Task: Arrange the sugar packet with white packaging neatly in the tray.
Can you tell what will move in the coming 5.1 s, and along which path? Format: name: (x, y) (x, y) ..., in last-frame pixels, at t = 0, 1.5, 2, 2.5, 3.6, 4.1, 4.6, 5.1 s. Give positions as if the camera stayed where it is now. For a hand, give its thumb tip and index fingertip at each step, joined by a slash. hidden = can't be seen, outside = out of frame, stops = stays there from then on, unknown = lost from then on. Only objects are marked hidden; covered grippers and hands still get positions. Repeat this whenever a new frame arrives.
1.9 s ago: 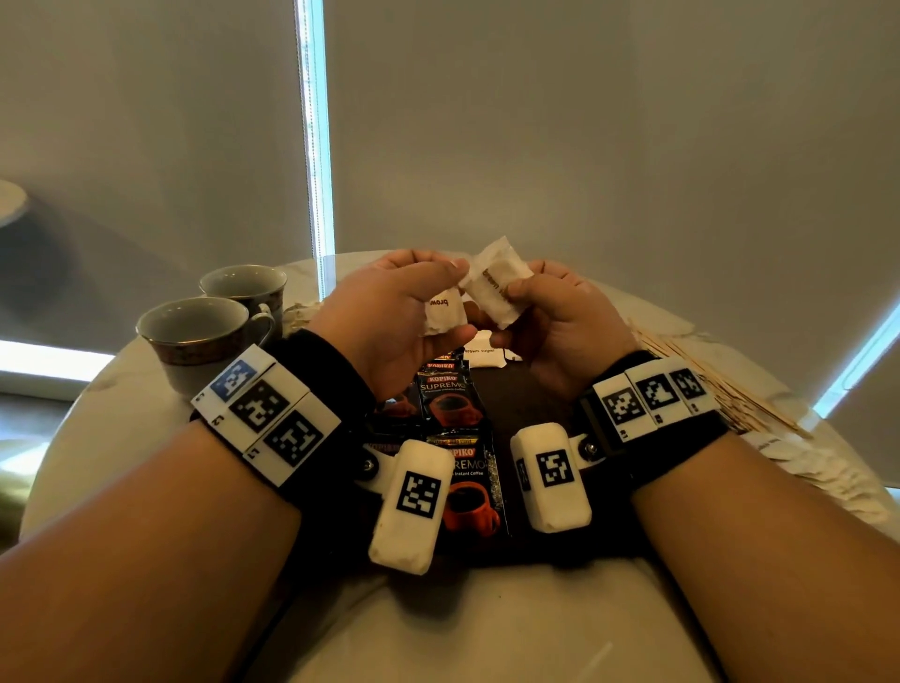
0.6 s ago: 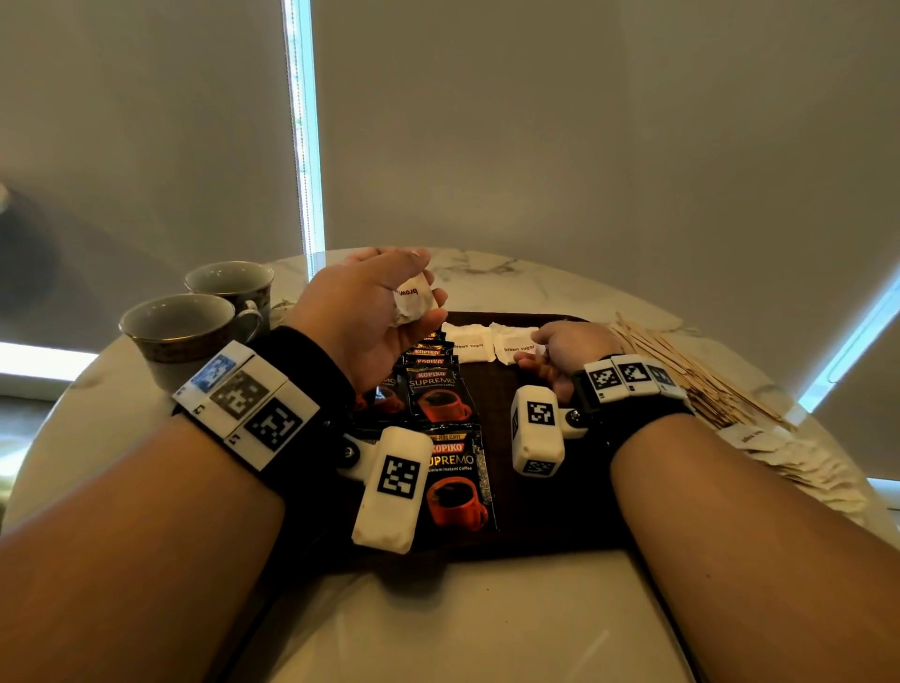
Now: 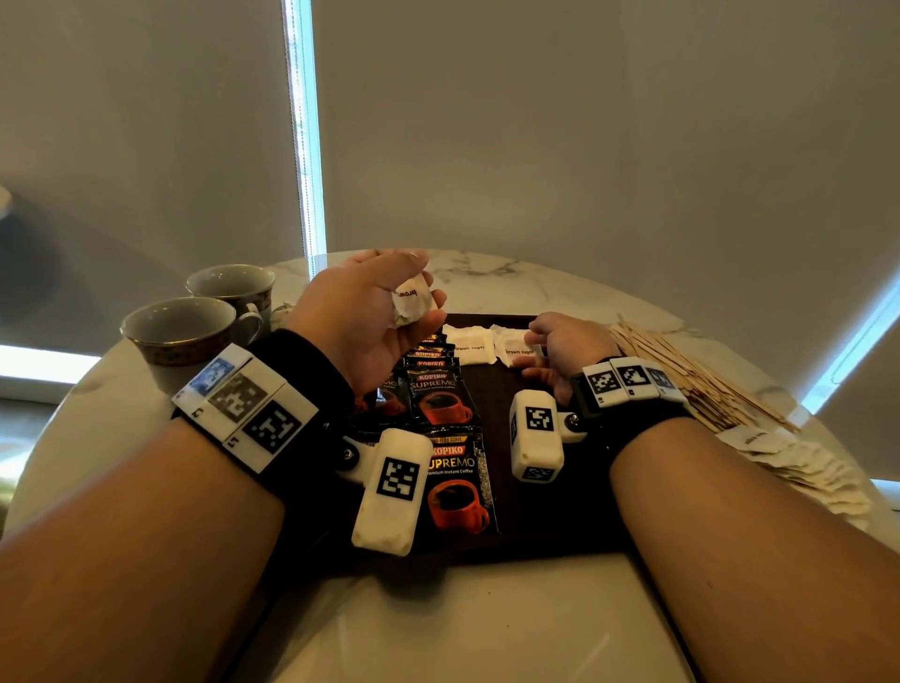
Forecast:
white sugar packet: hidden (482, 289) (484, 279) (489, 333) (473, 349) (469, 350) stops
small bunch of white sugar packets: (411, 300) (435, 325) (428, 317) (413, 301) (414, 303) (416, 303) (431, 305) (428, 315)
left hand: (424, 253)/(423, 259) (467, 277)/(469, 283) (447, 279)/(454, 275) (410, 283)/(434, 258) (410, 288)/(436, 259) (411, 284)/(440, 264) (427, 295)/(445, 262) (454, 270)/(441, 275)
right hand: (530, 328)/(530, 336) (481, 282)/(482, 275) (484, 294)/(482, 282) (509, 341)/(503, 337) (496, 351)/(495, 342) (494, 330)/(485, 340) (537, 275)/(528, 285) (450, 308)/(454, 301)

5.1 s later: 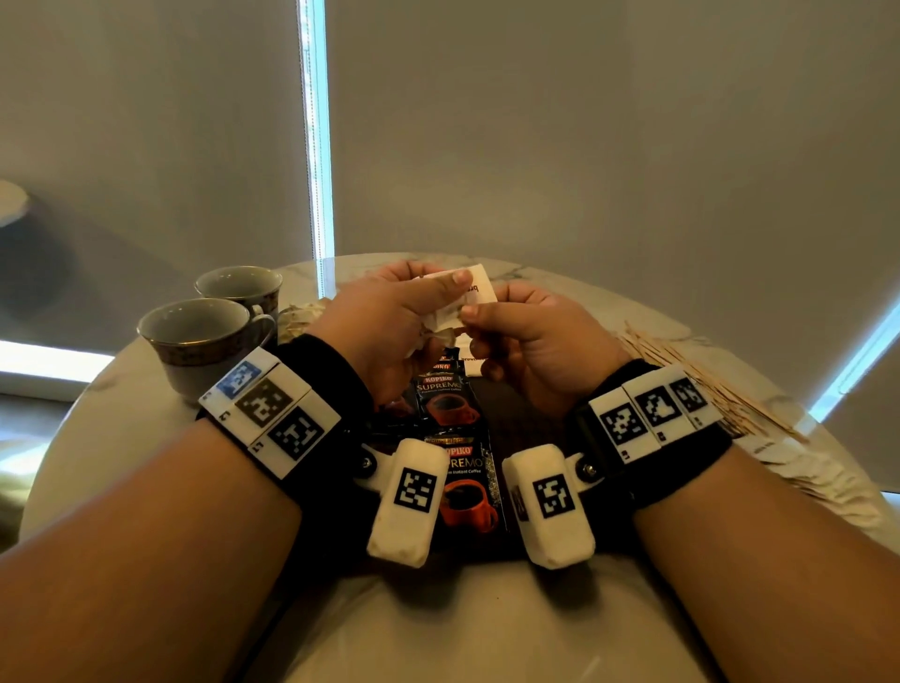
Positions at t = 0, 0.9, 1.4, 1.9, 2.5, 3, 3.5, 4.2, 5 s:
white sugar packet: (465, 292) (485, 287) (480, 286) (543, 304) (526, 350) (523, 354) (517, 359) stops
white sugar packet: hidden hidden hidden hidden hidden hidden hidden (454, 317) (498, 295)
small bunch of white sugar packets: (439, 320) (435, 327) (434, 329) (419, 317) (419, 318) (417, 318) (417, 318) (452, 301) (426, 320)
left hand: (466, 276)/(453, 280) (465, 285)/(459, 284) (466, 281)/(464, 280) (441, 276)/(449, 278) (440, 276)/(449, 277) (435, 277)/(449, 275) (431, 283)/(448, 275) (447, 310)/(465, 270) (458, 283)/(452, 284)
right hand: (461, 313)/(465, 306) (480, 294)/(470, 283) (491, 293)/(478, 283) (549, 315)/(542, 313) (544, 357)/(539, 355) (537, 345)/(540, 348) (534, 333)/(530, 336) (543, 281)/(530, 291) (503, 299)/(511, 281)

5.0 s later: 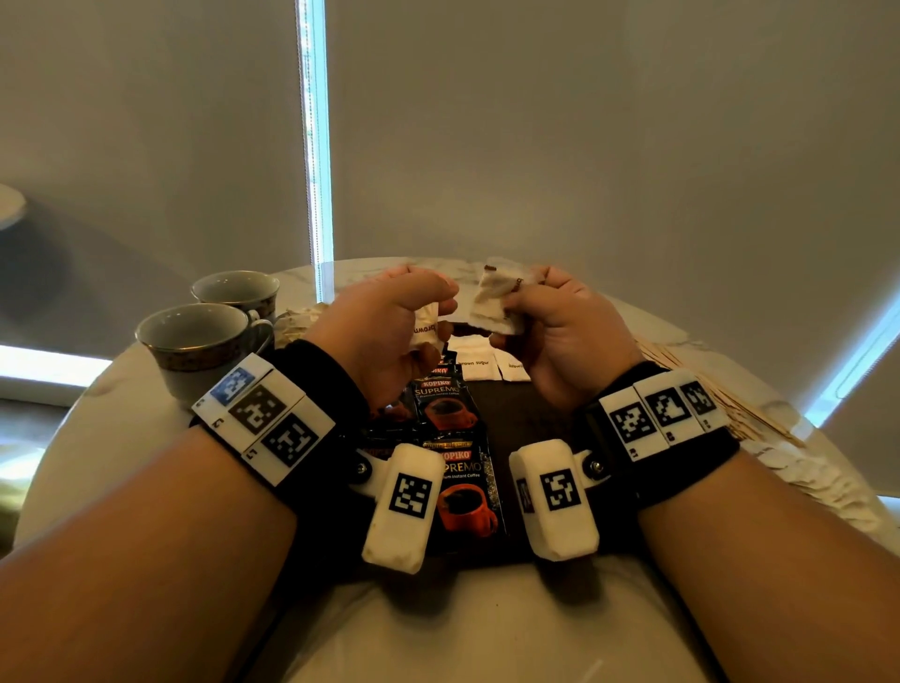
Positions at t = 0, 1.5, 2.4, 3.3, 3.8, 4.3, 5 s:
white sugar packet: (496, 300) (495, 294) (485, 363) (480, 364) stops
white sugar packet: hidden hidden (445, 290) (449, 294) (450, 294) (455, 295) (490, 291)
left hand: (457, 288)/(451, 289) (446, 275)/(448, 276) (443, 292)/(432, 261) (445, 287)/(438, 271) (446, 288)/(441, 272) (451, 289)/(445, 276) (461, 292)/(453, 273)
right hand: (502, 304)/(509, 287) (518, 282)/(507, 283) (506, 369)/(487, 355) (500, 370)/(496, 359) (506, 359)/(501, 357) (513, 318)/(502, 331) (498, 300)/(494, 291)

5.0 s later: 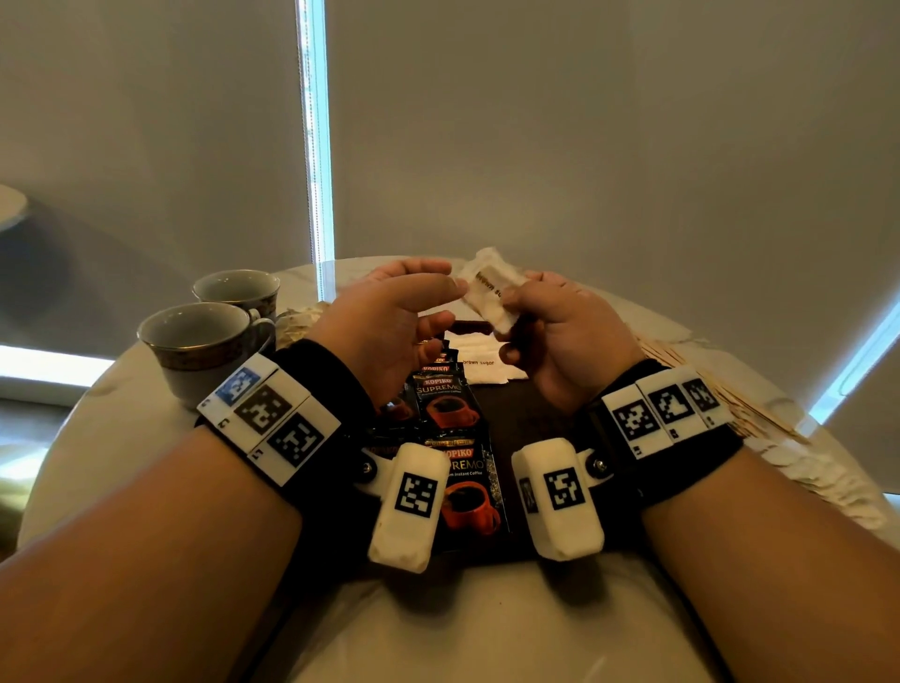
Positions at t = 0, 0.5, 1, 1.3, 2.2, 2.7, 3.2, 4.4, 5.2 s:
white sugar packet: (492, 289) (487, 306) (506, 302) (548, 331) (527, 363) (525, 369) (536, 363) stops
large bunch of white sugar packets: (823, 479) (823, 479) (823, 479) (823, 479) (823, 479) (823, 479) (823, 479) (816, 488) (781, 474)
left hand: (463, 290)/(454, 270) (465, 293)/(464, 283) (459, 282)/(445, 275) (449, 274)/(442, 272) (444, 269)/(439, 273) (443, 269)/(438, 272) (442, 268)/(437, 271) (612, 285)/(599, 290) (578, 318)/(585, 336)
right hand: (500, 298)/(496, 288) (493, 289)/(490, 289) (511, 293)/(517, 291) (553, 327)/(547, 331) (549, 363)/(542, 352) (540, 356)/(537, 359) (534, 346)/(542, 347) (798, 542)/(763, 449) (808, 511)/(753, 452)

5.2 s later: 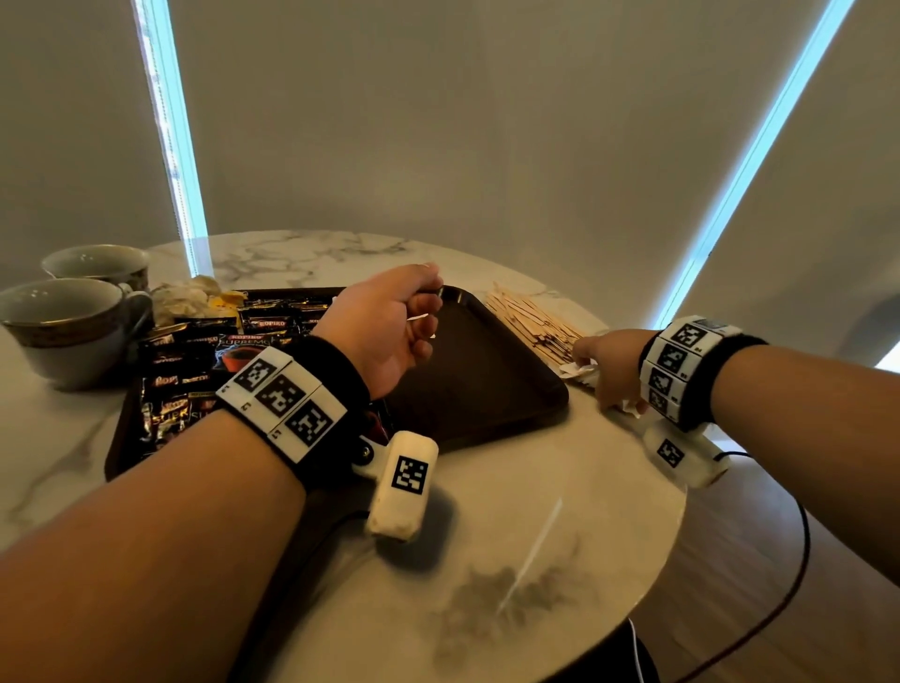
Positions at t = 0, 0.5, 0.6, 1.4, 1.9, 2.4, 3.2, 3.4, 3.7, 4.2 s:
large bunch of white sugar packets: (586, 375) (558, 299) (510, 274) (396, 307) (373, 272) (361, 272) (354, 271) (347, 271) (351, 257) (335, 281)
dark brown serving tray: (352, 373) (352, 373) (352, 373) (352, 373) (352, 373) (348, 373) (347, 355) (345, 346) (350, 338) (336, 346)
left hand: (434, 270)/(442, 284) (453, 272)/(461, 304) (449, 260)/(457, 300) (405, 276)/(435, 280) (377, 264)/(402, 243) (356, 258)/(372, 229) (348, 249)/(364, 233) (348, 245)/(364, 235) (347, 253)/(363, 222) (342, 259)/(349, 237)
right hand: (609, 400)/(579, 367) (559, 324)/(543, 293) (515, 303)/(500, 265) (386, 354)/(385, 282) (381, 315)/(408, 273) (436, 457)/(433, 440) (423, 433)/(415, 421) (424, 423)/(412, 411) (409, 406)/(401, 397) (334, 248)/(335, 257)

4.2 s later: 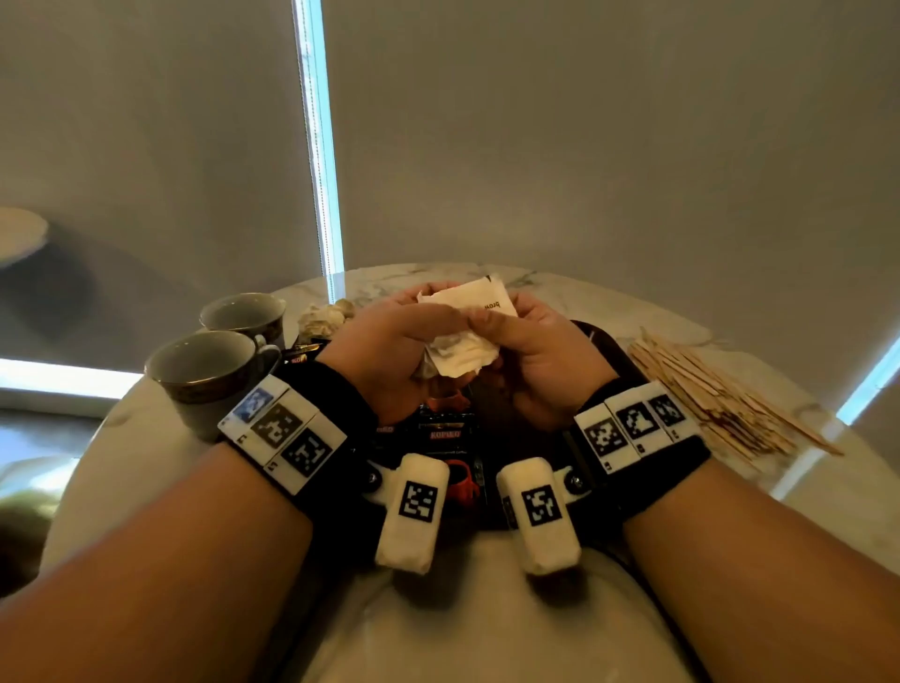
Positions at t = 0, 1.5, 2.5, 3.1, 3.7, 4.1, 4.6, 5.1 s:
large bunch of white sugar packets: (458, 341) (442, 334) (435, 326) (435, 327) (443, 327) (449, 347) (449, 350) (447, 337)
white sugar packet: (475, 299) (502, 314) (482, 365) (483, 364) (481, 375) stops
white sugar packet: hidden hidden hidden hidden (446, 315) (459, 303) (470, 298) (494, 303)
left hand: (469, 320)/(478, 293) (447, 327)/(453, 302) (438, 317)/(442, 289) (439, 314)/(442, 292) (435, 318)/(453, 289) (453, 318)/(461, 288) (463, 311)/(458, 293) (446, 334)/(464, 284)
right hand: (461, 306)/(460, 309) (512, 328)/(508, 318) (502, 371)/(496, 356) (509, 357)/(510, 348) (508, 333)/(497, 341) (468, 311)/(457, 319) (474, 313)/(472, 309) (496, 312)/(495, 308)

